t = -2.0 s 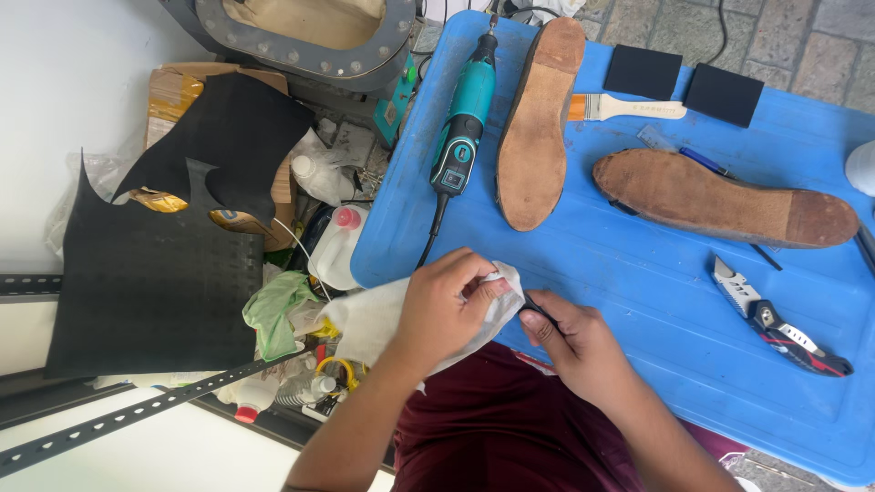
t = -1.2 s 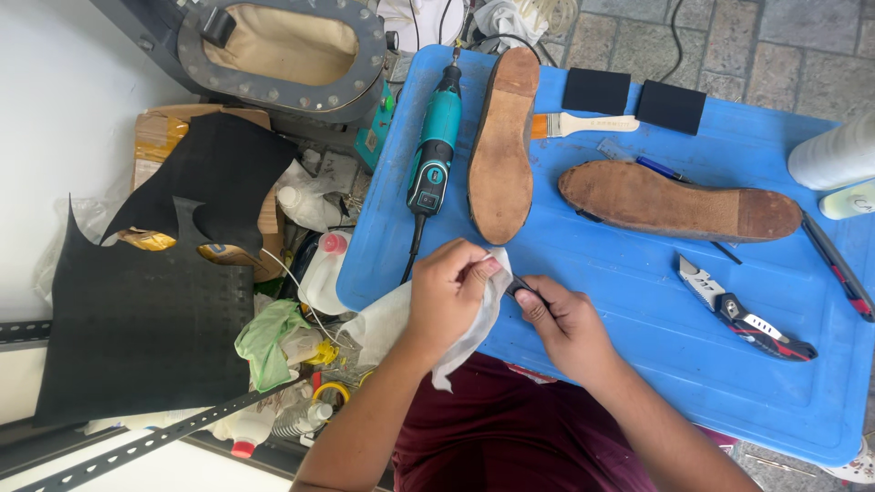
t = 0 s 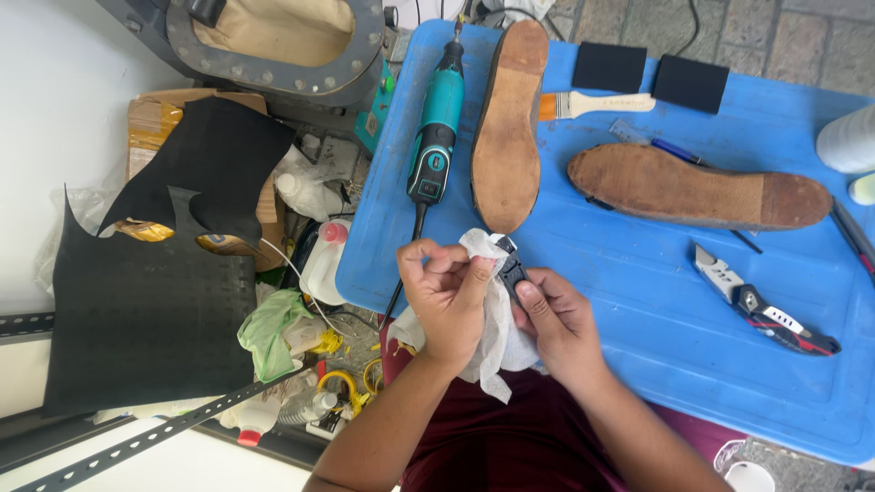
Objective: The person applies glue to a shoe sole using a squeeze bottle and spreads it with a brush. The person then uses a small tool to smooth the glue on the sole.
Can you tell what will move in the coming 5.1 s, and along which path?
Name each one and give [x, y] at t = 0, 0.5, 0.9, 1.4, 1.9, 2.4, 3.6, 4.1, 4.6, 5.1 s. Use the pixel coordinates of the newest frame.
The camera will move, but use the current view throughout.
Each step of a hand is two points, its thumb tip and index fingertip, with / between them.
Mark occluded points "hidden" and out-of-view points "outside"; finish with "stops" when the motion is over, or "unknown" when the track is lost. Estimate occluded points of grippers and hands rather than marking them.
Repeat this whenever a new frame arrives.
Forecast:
white cloth: [492, 321] [474, 287] [491, 298] [459, 285] [521, 334] [540, 334] [529, 350] [525, 342] [523, 338] [395, 341]
black tapered plastic tool: [517, 284] [527, 269] [545, 287] [551, 273] [564, 292] [554, 285] [579, 289] [583, 292] [590, 288] [619, 283]
left hand: [491, 256]/[446, 243] [475, 259]/[462, 231] [507, 253]/[502, 231] [520, 257]/[542, 241] [532, 278]/[537, 262] [532, 254]/[539, 249] [538, 255]/[547, 266] [542, 267]/[544, 269] [550, 281]/[552, 283] [365, 270]/[343, 234]
right hand: [523, 286]/[504, 288] [535, 282]/[519, 279] [529, 281]/[531, 268] [547, 283]/[535, 274] [559, 297]/[550, 303] [563, 292]/[551, 303] [578, 302]/[561, 290] [561, 307]/[566, 277] [567, 306]/[575, 266] [591, 295]/[610, 263]

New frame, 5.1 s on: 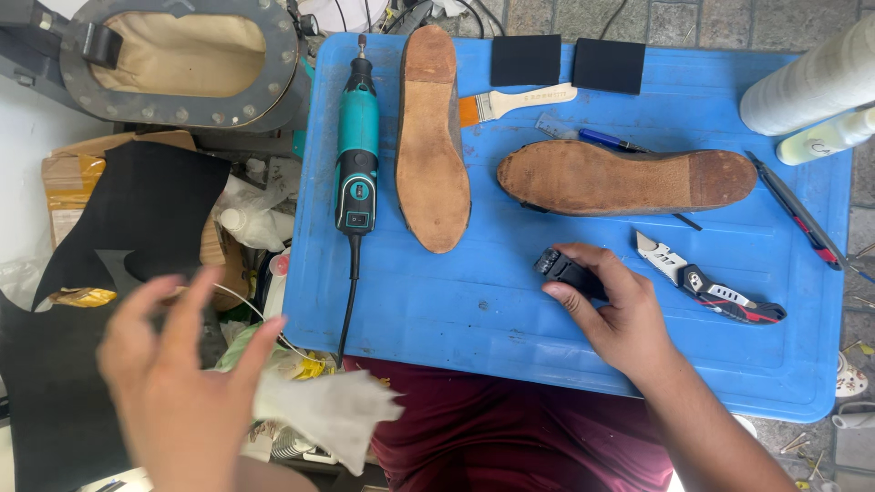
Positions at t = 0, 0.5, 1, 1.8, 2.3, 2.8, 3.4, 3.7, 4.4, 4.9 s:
white cloth: [328, 407] [301, 430] stops
black tapered plastic tool: [574, 275] [587, 263] [598, 307] [581, 274] [601, 301] [585, 289] [597, 274] [572, 293] [530, 326] [530, 326]
small yellowish glue bottle: [826, 137] [826, 137] [826, 137] [826, 137] [826, 137] [826, 137] [826, 137] [826, 137] [661, 215] [480, 241]
left hand: [307, 317]/[274, 285] [565, 255]/[566, 240] [570, 262]/[569, 251] [576, 248]/[571, 245] [581, 252]/[586, 239] [568, 230]/[576, 237] [587, 264]/[604, 251] [570, 270]/[561, 240] [562, 294]/[545, 240] [484, 277]/[451, 231]
right hand: [548, 292]/[563, 255] [571, 272]/[572, 255] [587, 269]/[565, 276] [575, 272]/[564, 267] [602, 260]/[570, 265] [596, 289]/[583, 270] [600, 291]/[611, 284] [756, 227]/[815, 226] [635, 211]/[658, 188] [502, 262]/[508, 223]

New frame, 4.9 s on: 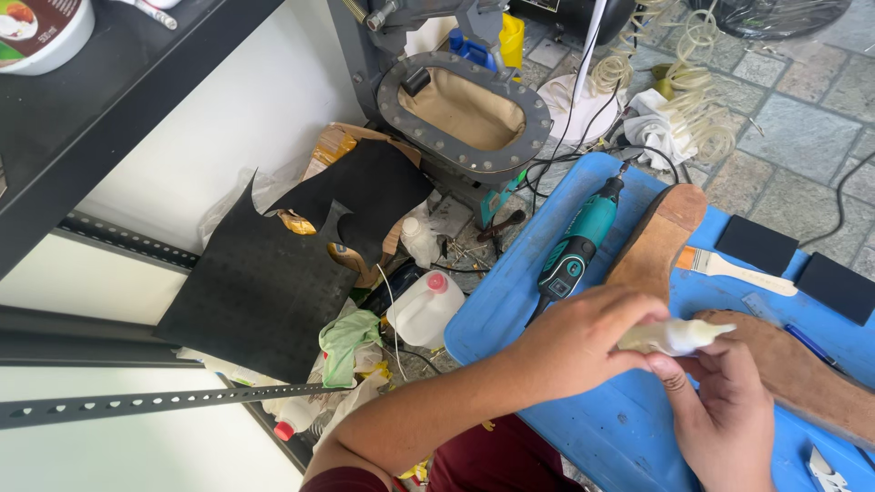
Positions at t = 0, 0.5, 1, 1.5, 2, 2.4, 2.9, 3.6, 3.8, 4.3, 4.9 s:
black tapered plastic tool: [701, 429] [701, 429] [701, 429] [774, 429] outside outside outside outside stops
brown-soled shoe: [809, 383] [809, 383] [809, 383] [809, 383] [809, 383] [796, 368] [744, 387] [731, 377] [726, 373] [737, 391] [750, 390]
folding utility knife: [831, 474] [831, 474] [831, 474] [831, 474] [831, 474] [831, 474] outside outside stops
blue marker pen: [815, 347] [815, 347] [815, 347] [815, 347] [815, 347] [815, 347] [815, 347] [869, 437] [853, 434] outside outside
right hand: [657, 362]/[680, 335] [715, 395]/[725, 362] [782, 427]/[793, 416] [677, 423]/[696, 421] outside outside [873, 467]/outside [835, 447]/[849, 423] [795, 444]/[813, 429] outside outside

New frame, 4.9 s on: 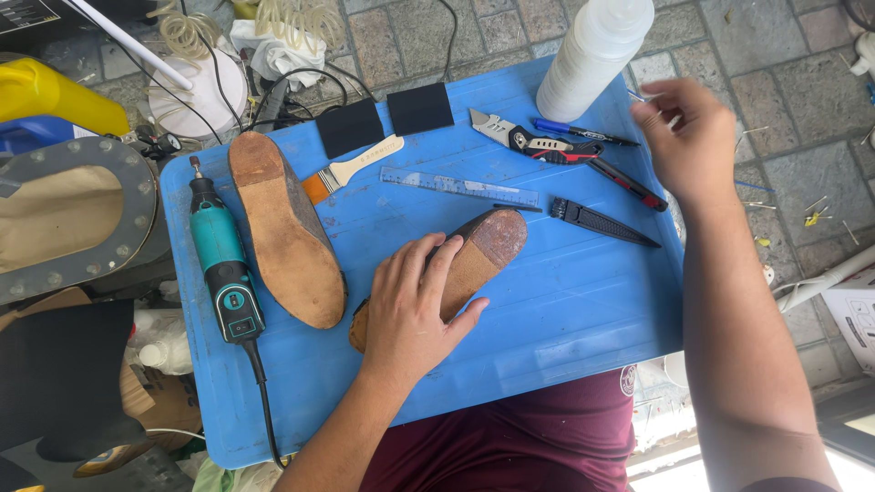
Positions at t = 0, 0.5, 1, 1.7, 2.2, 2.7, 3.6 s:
large white squeeze bottle: [592, 57] [592, 61] [573, 127] [600, 143] [597, 151] stops
left hand: [485, 301]/[457, 239] [482, 295]/[455, 236] [533, 212]/[505, 190] [511, 192]/[499, 191] [527, 229]/[516, 201] [509, 223]/[498, 219] [508, 220]/[496, 217]
right hand: [631, 110]/[644, 89] [657, 52]/[597, 42] [618, 140]/[658, 84] [620, 153]/[594, 121] [631, 154]/[588, 134] [632, 158]/[597, 133] [632, 166]/[595, 137]

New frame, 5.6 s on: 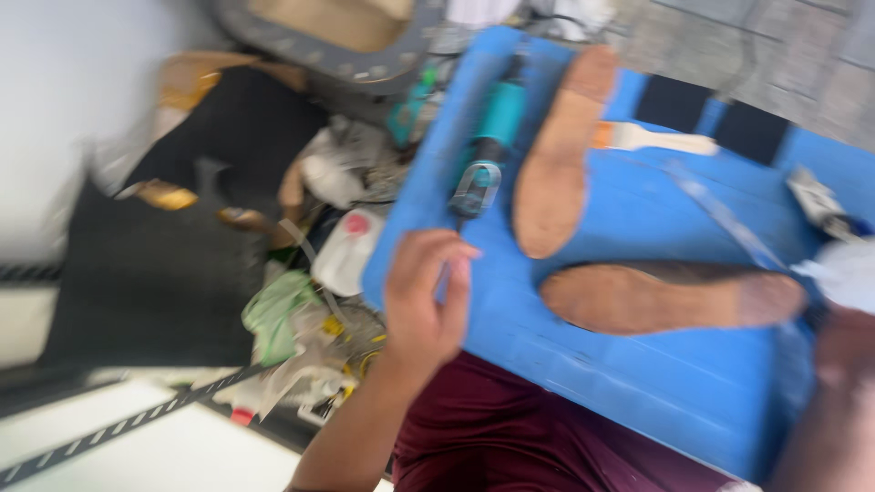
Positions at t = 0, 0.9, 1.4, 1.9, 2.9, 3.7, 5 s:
large white squeeze bottle: [848, 276] outside outside outside stops
left hand: [471, 265]/[474, 255] [690, 346]/[738, 278] [684, 353]/[750, 320] [680, 355]/[748, 298] [680, 356]/[742, 293] stops

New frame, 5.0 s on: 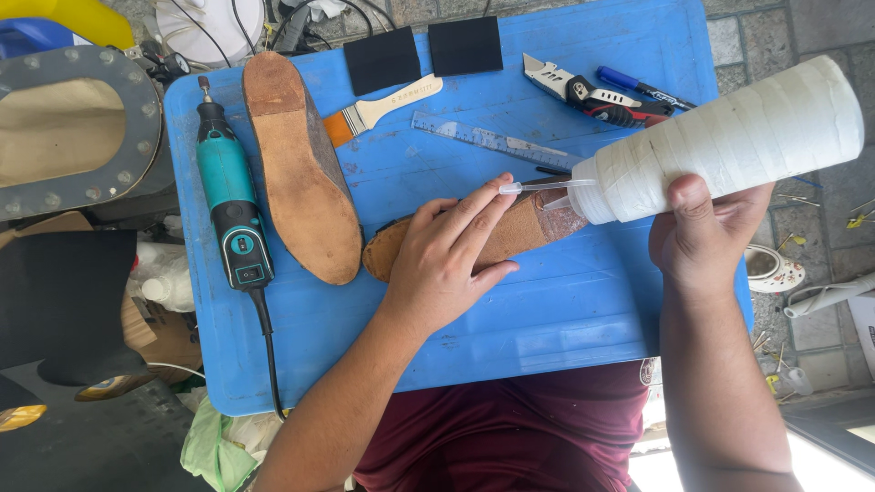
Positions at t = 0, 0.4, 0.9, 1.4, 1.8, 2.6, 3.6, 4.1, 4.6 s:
large white squeeze bottle: [719, 142] [715, 142] [720, 151] [721, 154] [724, 159] [745, 166] [747, 136] [786, 153] [726, 16]
right hand: [685, 186]/[721, 128] [684, 181]/[722, 129] [690, 187]/[723, 134] [694, 189]/[726, 136] [695, 195]/[724, 143] [713, 208]/[751, 149] [706, 159]/[726, 122] [703, 173]/[802, 133] outside/[645, 16]

